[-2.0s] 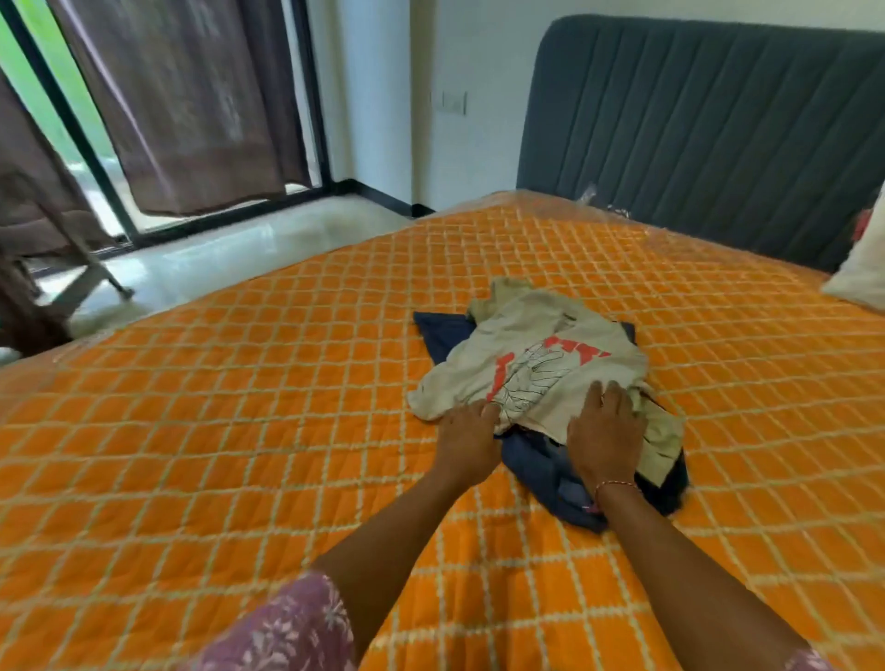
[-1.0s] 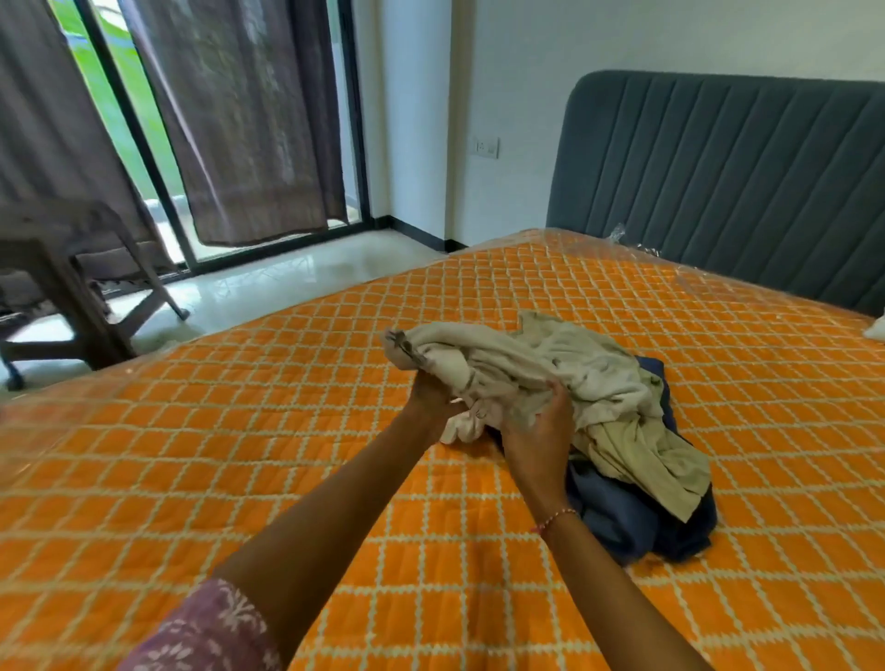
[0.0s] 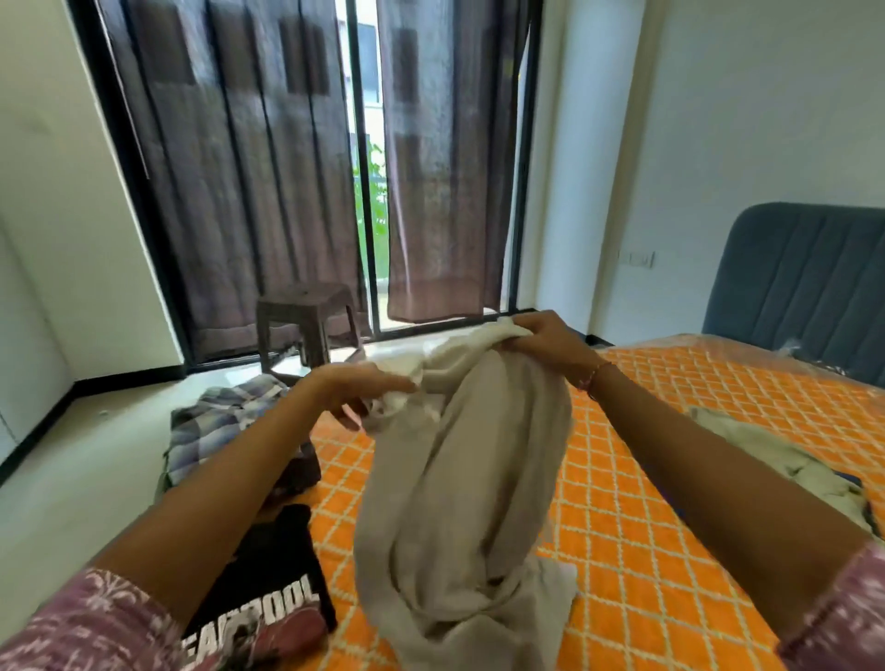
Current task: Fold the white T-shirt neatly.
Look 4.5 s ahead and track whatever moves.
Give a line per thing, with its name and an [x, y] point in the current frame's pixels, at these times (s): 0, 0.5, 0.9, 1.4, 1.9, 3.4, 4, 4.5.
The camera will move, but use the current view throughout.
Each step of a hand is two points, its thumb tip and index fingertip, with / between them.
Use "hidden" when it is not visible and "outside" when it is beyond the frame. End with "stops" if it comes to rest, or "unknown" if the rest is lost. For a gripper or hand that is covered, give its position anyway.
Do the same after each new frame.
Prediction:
white T-shirt with red print: [463, 491] [469, 451] [459, 468] [476, 472] [517, 428] [489, 412] [496, 312] [471, 406]
left hand: [413, 388]/[390, 400] [447, 330]/[451, 343] [450, 305]/[454, 313] [455, 344]/[467, 300] [450, 383]/[449, 401] [390, 319]/[407, 315] [393, 227]/[393, 195] [389, 355]/[395, 365]
right hand: [499, 341]/[492, 339] [496, 293]/[485, 298] [474, 291]/[479, 311] [468, 295]/[465, 304] [520, 249]/[529, 256] [599, 293]/[582, 290] [625, 219]/[619, 194] [558, 327]/[557, 329]

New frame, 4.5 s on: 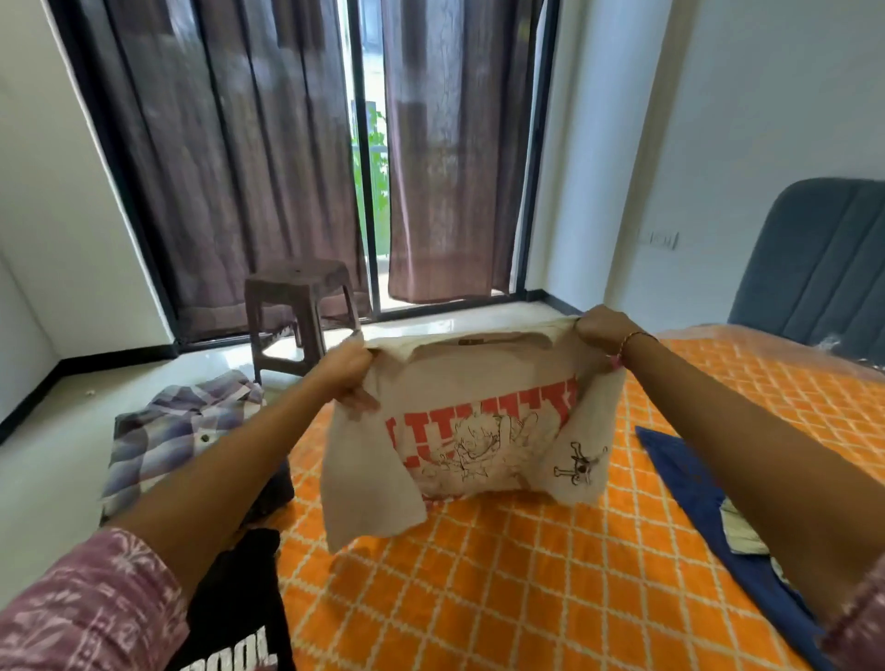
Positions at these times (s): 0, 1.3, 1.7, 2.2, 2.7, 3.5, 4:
white T-shirt with red print: [470, 422] [455, 451] [478, 529] [493, 575] [506, 615] [514, 589] [530, 591]
left hand: [371, 360]/[378, 371] [370, 524]/[379, 484] outside/[386, 625] outside outside [405, 657]/[388, 597] outside
right hand: [580, 328]/[579, 334] [578, 508]/[553, 471] [634, 662]/[609, 625] outside outside [395, 553]/[388, 551] [542, 623]/[538, 618]

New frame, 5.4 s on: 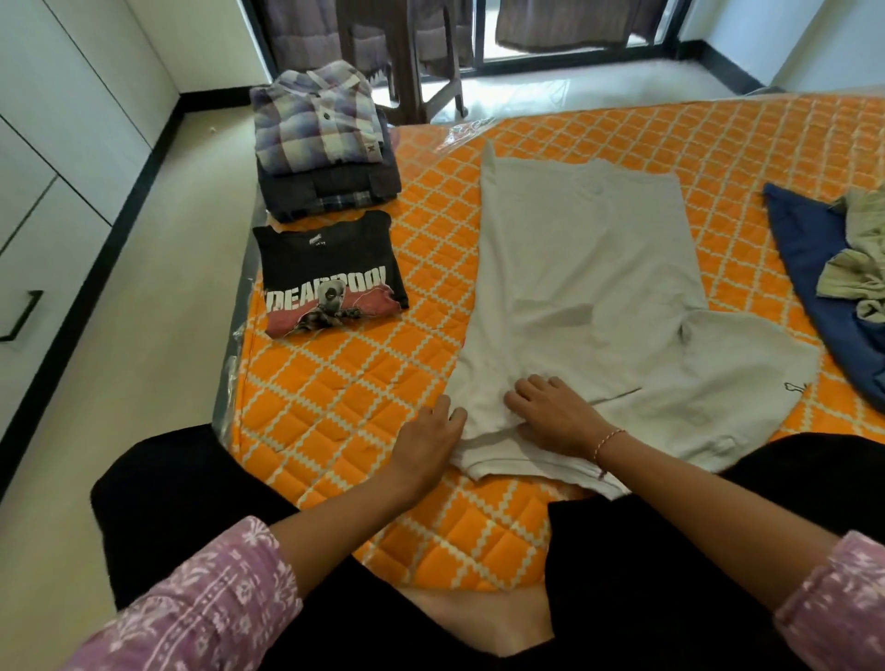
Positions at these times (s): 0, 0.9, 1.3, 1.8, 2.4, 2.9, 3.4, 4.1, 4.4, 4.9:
white T-shirt with red print: [588, 318] [590, 333] [595, 339] [590, 317] [575, 276] [579, 288] [591, 317] [593, 337] [600, 336] [582, 347]
left hand: [443, 425]/[453, 412] [458, 452]/[467, 433] [457, 458]/[454, 437] [478, 255]/[478, 252] [518, 179]/[512, 193] [518, 169]/[507, 173] [508, 275]/[506, 282] [515, 371]/[485, 381] [495, 393]/[471, 409] [604, 396]/[575, 375]
right hand: [530, 423]/[524, 411] [586, 369]/[615, 365] [638, 381]/[649, 376] [528, 238]/[530, 245] [549, 184]/[549, 181] [564, 185]/[570, 180] [577, 294]/[593, 311] [618, 331]/[623, 344] [619, 350]/[632, 353] [740, 360]/[782, 368]

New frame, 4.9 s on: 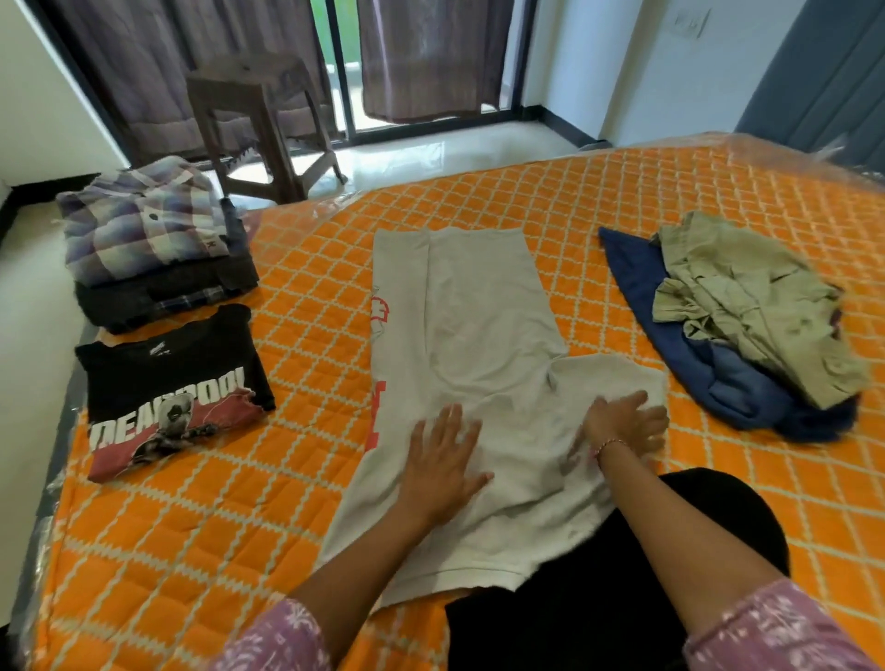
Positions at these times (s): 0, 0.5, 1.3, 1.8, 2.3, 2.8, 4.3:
white T-shirt with red print: [470, 408] [470, 412] [476, 411] [443, 404] [440, 406] [434, 410] [433, 401]
left hand: [488, 464]/[464, 443] [504, 481]/[488, 425] [533, 347]/[542, 361] [390, 413]/[386, 415] [384, 427]/[370, 432] [364, 428]/[337, 438] [398, 505]/[391, 442]
right hand: [605, 398]/[640, 398] [615, 386]/[633, 389] [607, 360]/[622, 349] [395, 461]/[379, 423] [408, 486]/[409, 469] [411, 508]/[428, 486] [456, 407]/[454, 408]

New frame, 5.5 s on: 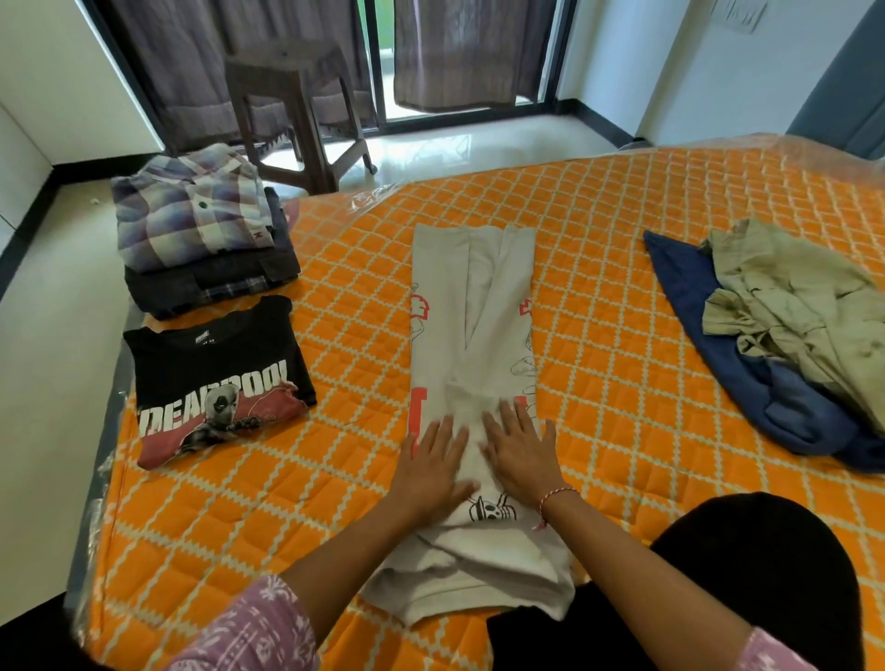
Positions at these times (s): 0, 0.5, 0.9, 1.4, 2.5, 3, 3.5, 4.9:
white T-shirt with red print: [473, 408] [479, 339] [481, 317] [466, 325] [467, 336] [467, 314] [470, 314] [469, 411]
left hand: [480, 461]/[461, 419] [494, 279]/[487, 270] [496, 240]/[495, 240] [455, 239]/[447, 236] [430, 249]/[409, 253] [434, 232]/[425, 229] [425, 277]/[437, 277] [436, 474]/[444, 444]
right hand: [475, 421]/[486, 407] [517, 272]/[519, 257] [512, 241]/[517, 220] [464, 256]/[477, 246] [500, 255]/[506, 265] [491, 229]/[492, 234] [520, 295]/[508, 283] [506, 474]/[490, 451]

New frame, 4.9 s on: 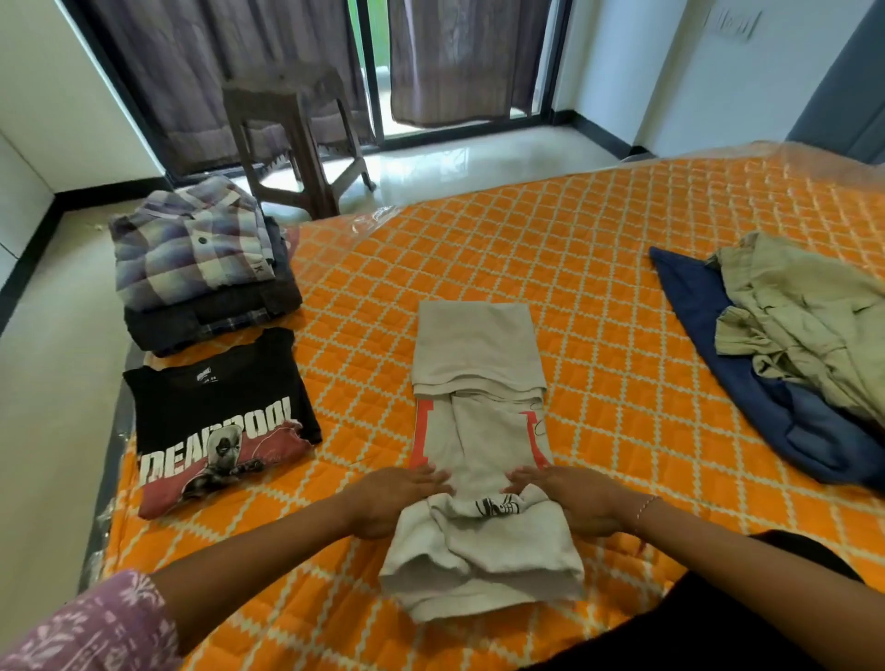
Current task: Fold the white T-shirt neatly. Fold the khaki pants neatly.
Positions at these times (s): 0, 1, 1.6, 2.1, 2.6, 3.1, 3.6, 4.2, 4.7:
white T-shirt with red print: [480, 450] [489, 404] [490, 413] [498, 411] [353, 396] [274, 410] [251, 398] [251, 398] hidden
khaki pants: [809, 318] [809, 318] [809, 318] [809, 318] [809, 318] [809, 318] [809, 318] [809, 318] [790, 347]
left hand: [448, 519]/[454, 482] [415, 395]/[424, 409] [404, 390]/[392, 393] [448, 377]/[449, 379] [244, 376]/[247, 375] [153, 424]/[143, 421] [234, 372]/[221, 348] [628, 347]/[625, 320] [814, 335]/[776, 321]
right hand: [521, 515]/[503, 489] [561, 399]/[549, 418] [589, 406]/[578, 428] [545, 380]/[542, 373] [371, 351]/[387, 334] [287, 377]/[296, 364] [383, 391]/[374, 357] [735, 393]/[740, 374] [835, 353]/[869, 350]

